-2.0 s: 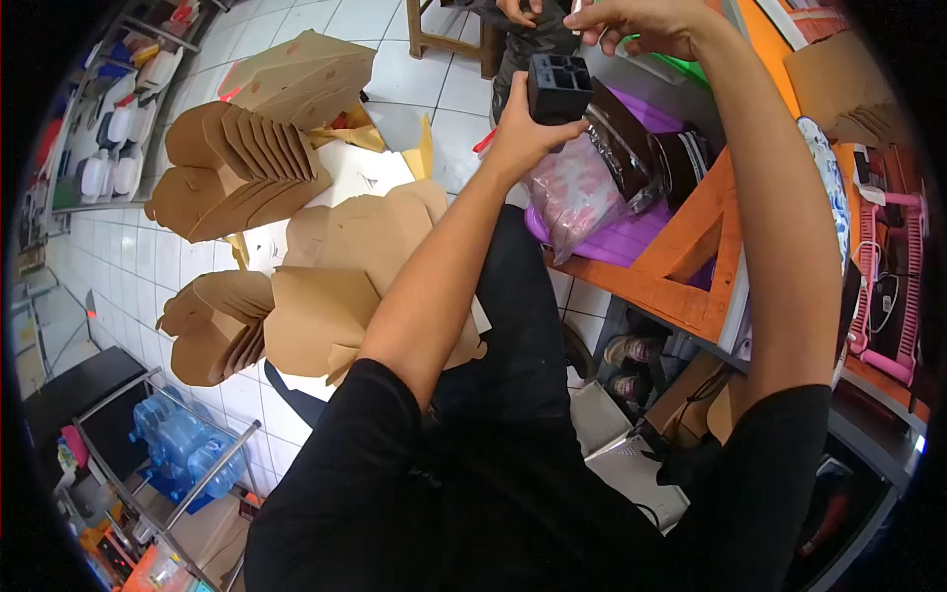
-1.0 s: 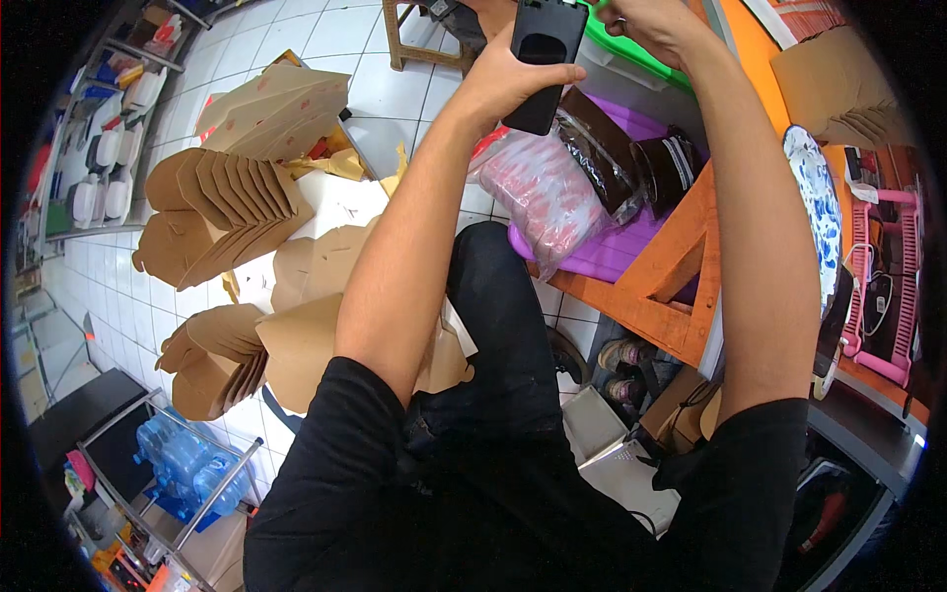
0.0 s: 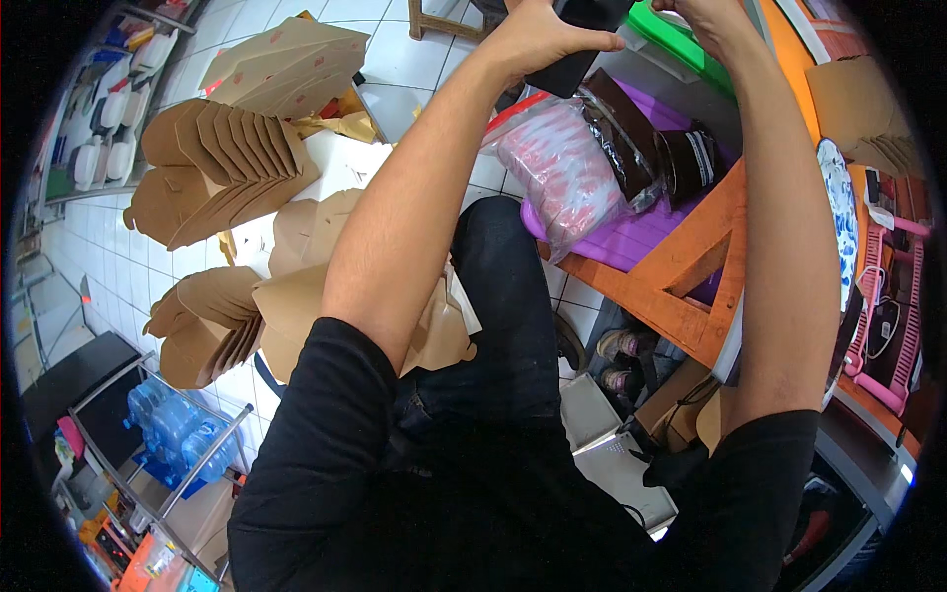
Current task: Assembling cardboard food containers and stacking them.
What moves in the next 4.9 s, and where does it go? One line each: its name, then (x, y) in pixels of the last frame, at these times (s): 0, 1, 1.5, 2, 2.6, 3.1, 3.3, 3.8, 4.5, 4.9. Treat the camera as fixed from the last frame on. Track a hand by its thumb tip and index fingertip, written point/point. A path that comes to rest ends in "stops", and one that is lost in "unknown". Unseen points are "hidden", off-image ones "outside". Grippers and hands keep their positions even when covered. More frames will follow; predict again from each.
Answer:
black and grey power bank: (577, 40) (564, 12) (568, 31) (580, 14) (597, 11) outside outside outside hidden hidden
left hand: (621, 43)/outside (607, 29)/outside outside outside outside outside (652, 129)/(651, 109) (407, 411)/(416, 402) (327, 398)/(300, 392) (308, 323)/(322, 277)
right hand: outside outside outside outside outside outside outside outside (427, 276)/(420, 199) (372, 307)/(363, 241)

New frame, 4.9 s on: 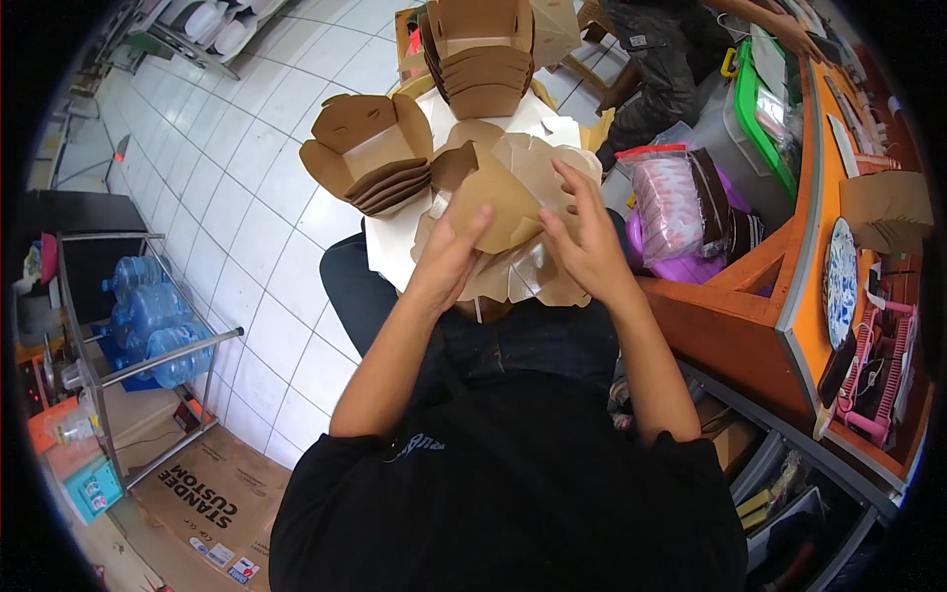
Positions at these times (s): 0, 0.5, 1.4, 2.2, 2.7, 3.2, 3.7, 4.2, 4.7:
brown cardboard food container: (493, 203) (498, 288) (509, 310) (489, 318) (466, 286) (486, 311) (494, 336) (497, 328) (498, 201)
left hand: (476, 206)/(486, 186) (462, 309)/(486, 282) (504, 292)/(509, 280) (463, 275)/(483, 273) (437, 266)/(461, 262) (487, 311)/(499, 288) (496, 328)/(507, 321) (498, 321)/(498, 324) (415, 269)/(410, 233)
right hand: (537, 222)/(555, 169) (530, 275)/(543, 229) (539, 298)/(527, 276) (494, 366)/(496, 283) (495, 376)/(492, 306) (519, 310)/(523, 264) (505, 333)/(500, 281) (490, 365)/(498, 271) (514, 245)/(554, 173)

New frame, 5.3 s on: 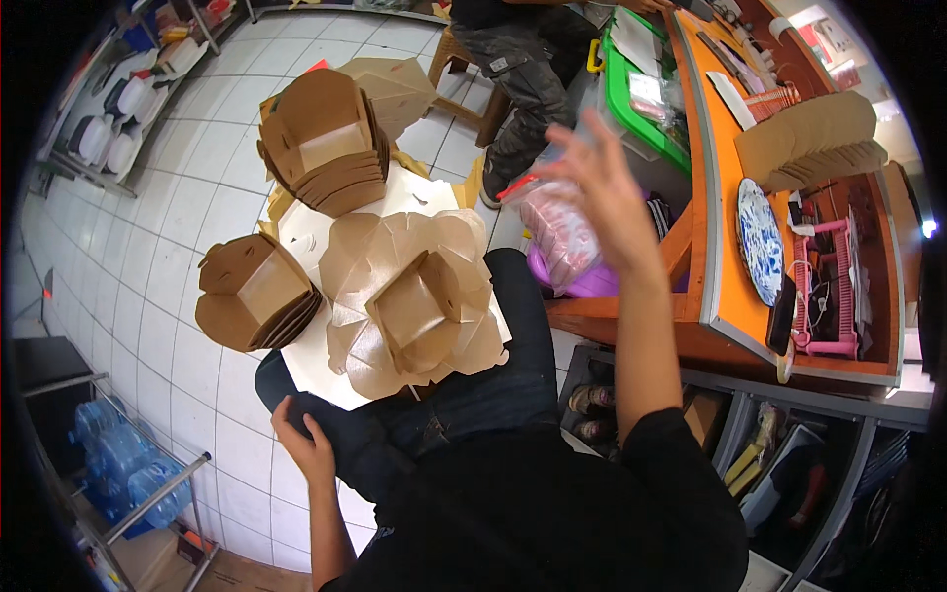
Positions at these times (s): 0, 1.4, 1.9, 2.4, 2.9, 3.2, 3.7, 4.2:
left hand: (309, 418)/(294, 399) (298, 392)/(285, 384) (293, 394)/(283, 387) (289, 394)/(280, 387) (291, 393)/(281, 387) (291, 393)/(281, 386) (291, 392)/(281, 386) (291, 381)/(275, 375)
right hand: (571, 157)/(583, 116) (665, 15)/(663, 24) (668, 7)/(657, 31) (670, 12)/(661, 22) (652, 9)/(648, 12) (679, 7)/(671, 14) (653, 24)/(646, 11) (531, 314)/(530, 294)

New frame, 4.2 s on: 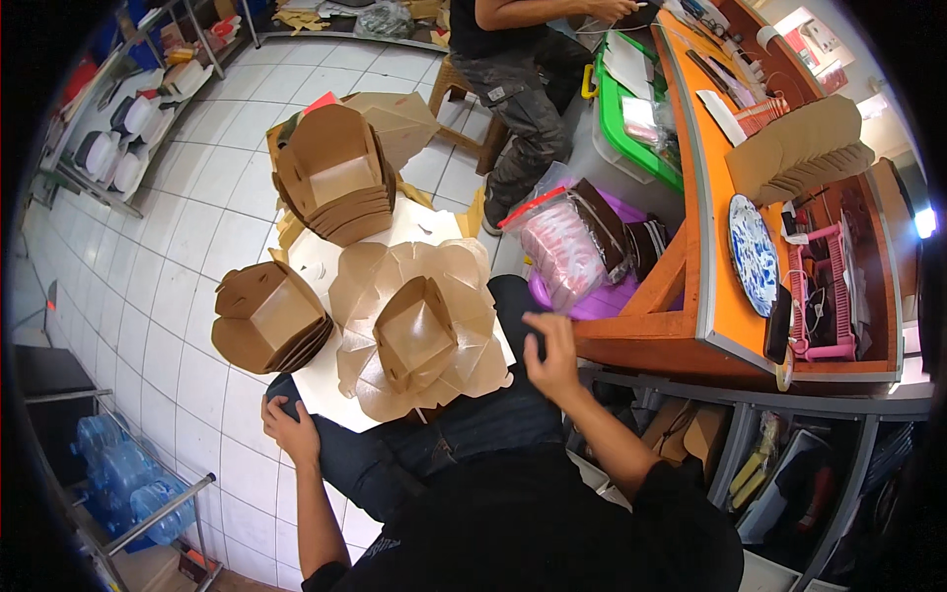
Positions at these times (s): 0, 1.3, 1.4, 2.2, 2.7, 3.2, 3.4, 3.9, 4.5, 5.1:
black and grey power bank: hidden (636, 24) (636, 24) (636, 24) (636, 24) (636, 24) (636, 24) (619, 39) (627, 42) (635, 179)
left hand: (298, 406)/(282, 400) (293, 398)/(282, 393) (293, 397)/(282, 392) (292, 399)/(282, 394) (289, 399)/(281, 394) (286, 410)/(268, 404) (280, 409)/(263, 407) (284, 428)/(273, 426) (286, 402)/(277, 398) (279, 452)/(264, 453)
right hand: (532, 336)/(530, 317) (503, 368)/(502, 328) (504, 367)/(502, 327) (589, 234)/(578, 235) (661, 53)/(652, 57) (648, 44)/(648, 56) (642, 47)/(645, 59) (659, 26)/(633, 31) (665, 51)/(659, 51) (645, 183)/(606, 135)

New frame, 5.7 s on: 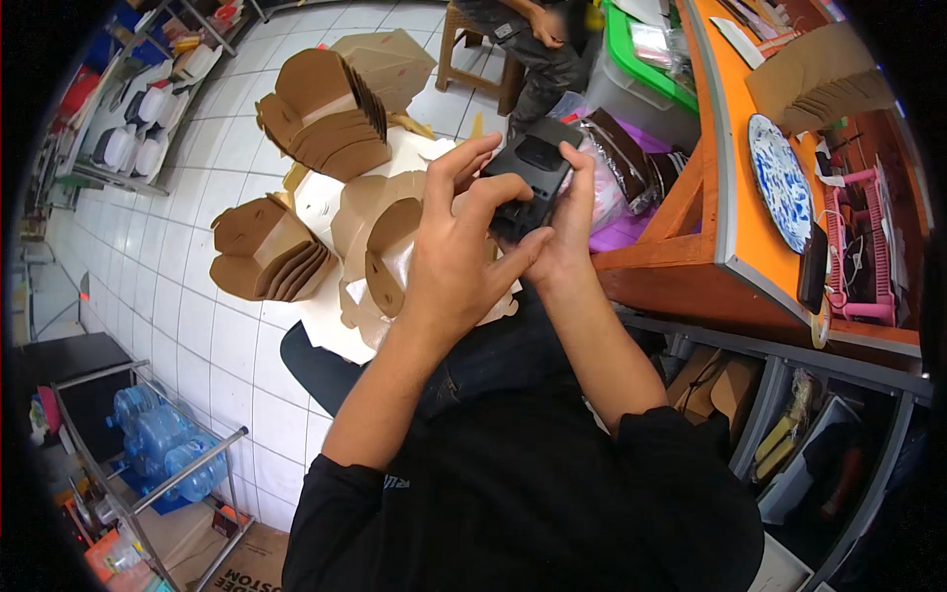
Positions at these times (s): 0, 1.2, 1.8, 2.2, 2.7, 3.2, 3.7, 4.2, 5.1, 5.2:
black and grey power bank: (530, 181) (638, 157) (558, 149) (573, 168) (579, 183) (568, 181) (554, 170) (551, 176) stops
left hand: (539, 238)/(514, 171) (525, 134)/(566, 138) (512, 142)/(516, 131) (524, 162)/(528, 148) (540, 190)/(543, 174) (544, 201)/(529, 165) (515, 189)/(558, 178) (560, 220)/(567, 127) (576, 225)/(535, 131) (579, 227)/(539, 133)
right hand: (577, 144)/(521, 144) (712, 125)/(704, 123) (604, 135)/(567, 120) (569, 149)/(542, 144) (585, 148)/(559, 152) (583, 148)/(552, 149) (564, 155)/(534, 145) (547, 172)/(523, 158) (530, 186)/(503, 176) (530, 187)/(504, 176)

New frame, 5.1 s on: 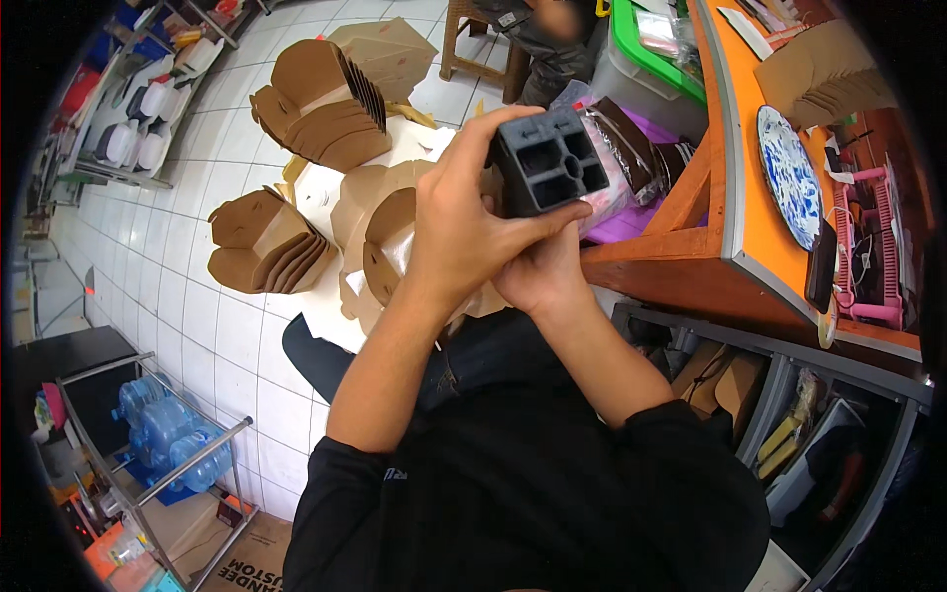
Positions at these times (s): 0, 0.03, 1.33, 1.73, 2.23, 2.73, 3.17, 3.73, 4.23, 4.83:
black and grey power bank: (546, 164) (551, 168) (525, 212) (513, 180) (509, 183) (559, 214) (563, 215) (535, 217) (526, 214) (515, 215)
left hand: (577, 212)/(533, 116) (580, 215)/(537, 117) (565, 252)/(504, 160) (562, 255)/(472, 124) (561, 209)/(459, 137) (597, 230)/(518, 120) (598, 236)/(528, 134) (573, 200)/(508, 149) (562, 193)/(499, 145) (549, 193)/(493, 147)
right hand: (530, 172)/(503, 163) (531, 173)/(504, 162) (536, 166)/(502, 161) (562, 240)/(505, 171) (538, 274)/(510, 187) (619, 241)/(509, 196) (600, 227)/(489, 192) (586, 231)/(479, 206) (579, 219)/(474, 193) (567, 208)/(468, 198)

